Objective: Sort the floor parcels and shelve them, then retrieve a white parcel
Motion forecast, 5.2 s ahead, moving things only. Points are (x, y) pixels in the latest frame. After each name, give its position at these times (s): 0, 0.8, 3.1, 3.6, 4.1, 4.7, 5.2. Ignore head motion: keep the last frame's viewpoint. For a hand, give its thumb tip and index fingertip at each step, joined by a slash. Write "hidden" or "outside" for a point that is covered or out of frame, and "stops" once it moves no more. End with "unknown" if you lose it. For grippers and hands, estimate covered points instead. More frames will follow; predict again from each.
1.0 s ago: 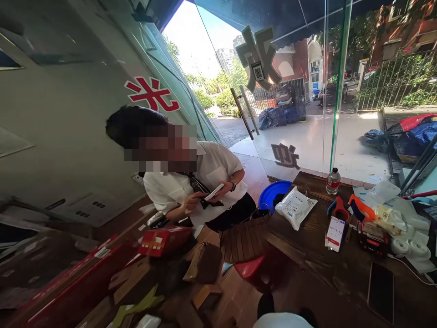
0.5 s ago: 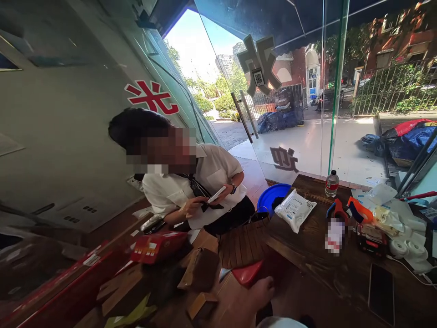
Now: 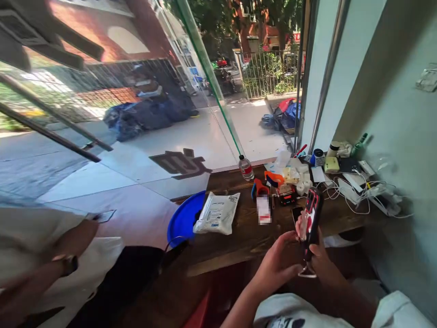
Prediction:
dark phone with wrist strap: (311, 221) (301, 205) hidden hidden hidden hidden hidden
left hand: (298, 269)/(293, 233) (275, 260)/(289, 251) unknown
right hand: (309, 242)/(306, 216) (301, 214)/(295, 206) unknown

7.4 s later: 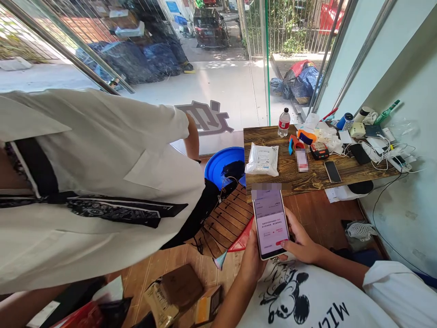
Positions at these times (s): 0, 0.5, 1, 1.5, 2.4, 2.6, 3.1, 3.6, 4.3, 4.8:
white-edged smartphone: (270, 221) (267, 219) (238, 200) (220, 204) (218, 213) (227, 216) (229, 217) (236, 212) (234, 215) (240, 210)
left hand: (254, 226)/(270, 214) (251, 223)/(265, 210) (226, 189)/(252, 181) (222, 182)/(249, 181) (225, 186)/(251, 179) (227, 194)/(252, 186) (229, 192)/(253, 191) (234, 184)/(264, 182) (231, 186)/(264, 183) (232, 191)/(260, 181)
right hand: (280, 245)/(275, 208) (275, 230)/(271, 205) (254, 221)/(262, 190) (212, 262)/(237, 205) (241, 230)/(254, 196) (251, 232)/(258, 199) (242, 236)/(250, 203) (240, 238)/(242, 213) (241, 239)/(242, 215) (254, 225)/(261, 196)

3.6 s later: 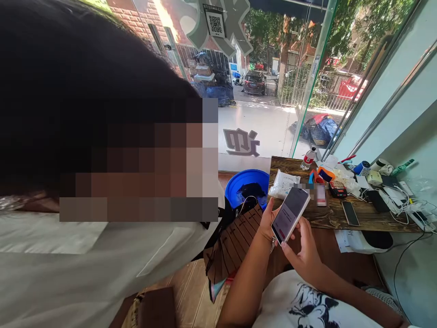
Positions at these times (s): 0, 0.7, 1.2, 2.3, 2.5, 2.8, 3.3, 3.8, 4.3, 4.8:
white-edged smartphone: (290, 214) (290, 215) (294, 212) (287, 228) (289, 228) (289, 227) (289, 226) (289, 233) (286, 234) (288, 230)
left hand: (275, 198)/(297, 201) (275, 198)/(298, 202) (276, 202)/(296, 199) (268, 228)/(275, 221) (269, 227)/(277, 222) (270, 227)/(277, 224) (270, 229)/(279, 223) (267, 234)/(278, 225) (266, 235)/(278, 227) (267, 231)/(277, 224)
right hand: (285, 240)/(289, 219) (285, 242)/(289, 220) (294, 234)/(301, 210) (298, 253)/(295, 215) (299, 253)/(296, 215) (299, 253)/(297, 215) (300, 254)/(298, 214) (298, 264)/(298, 219) (296, 265)/(296, 220) (305, 254)/(304, 217)

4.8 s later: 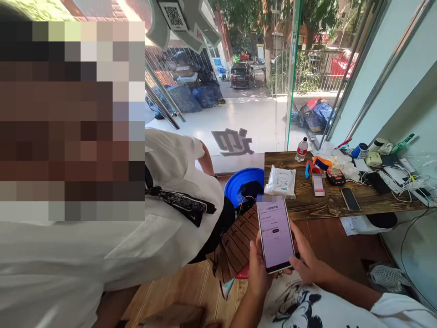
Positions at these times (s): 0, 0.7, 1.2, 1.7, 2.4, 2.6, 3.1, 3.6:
left hand: (254, 237)/(267, 227) (258, 238)/(268, 224) (257, 240)/(269, 226) (256, 242)/(268, 226) (254, 243)/(268, 226) (255, 242)/(267, 226) (255, 240)/(266, 223) (256, 227)/(273, 214)
right hand: (292, 260)/(290, 219) (300, 257)/(291, 232) (298, 258)/(288, 233) (296, 258)/(286, 229) (300, 251)/(290, 223) (297, 257)/(282, 233) (306, 250)/(288, 234) (311, 230)/(299, 220)

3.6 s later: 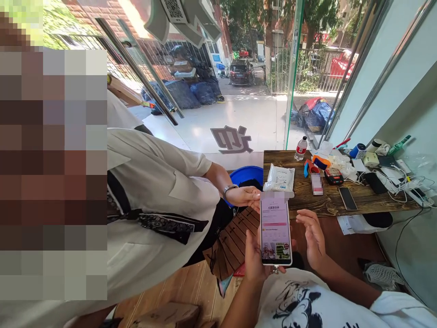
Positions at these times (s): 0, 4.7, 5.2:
white-edged smartphone: (276, 229) (209, 191) (209, 191)
right hand: (307, 233)/(296, 222) (282, 193)/(280, 197) (289, 170)/(292, 173)

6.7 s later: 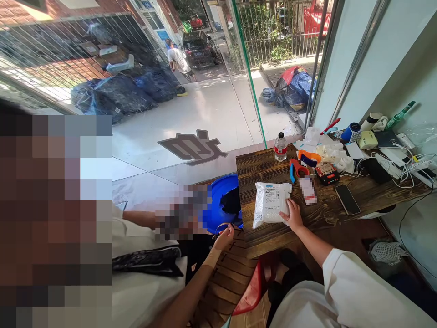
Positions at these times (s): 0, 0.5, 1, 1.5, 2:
left hand: (240, 231)/(237, 232) (244, 225)/(239, 225) (243, 228)/(239, 228) (244, 226)/(240, 225) (232, 228)/(226, 229)

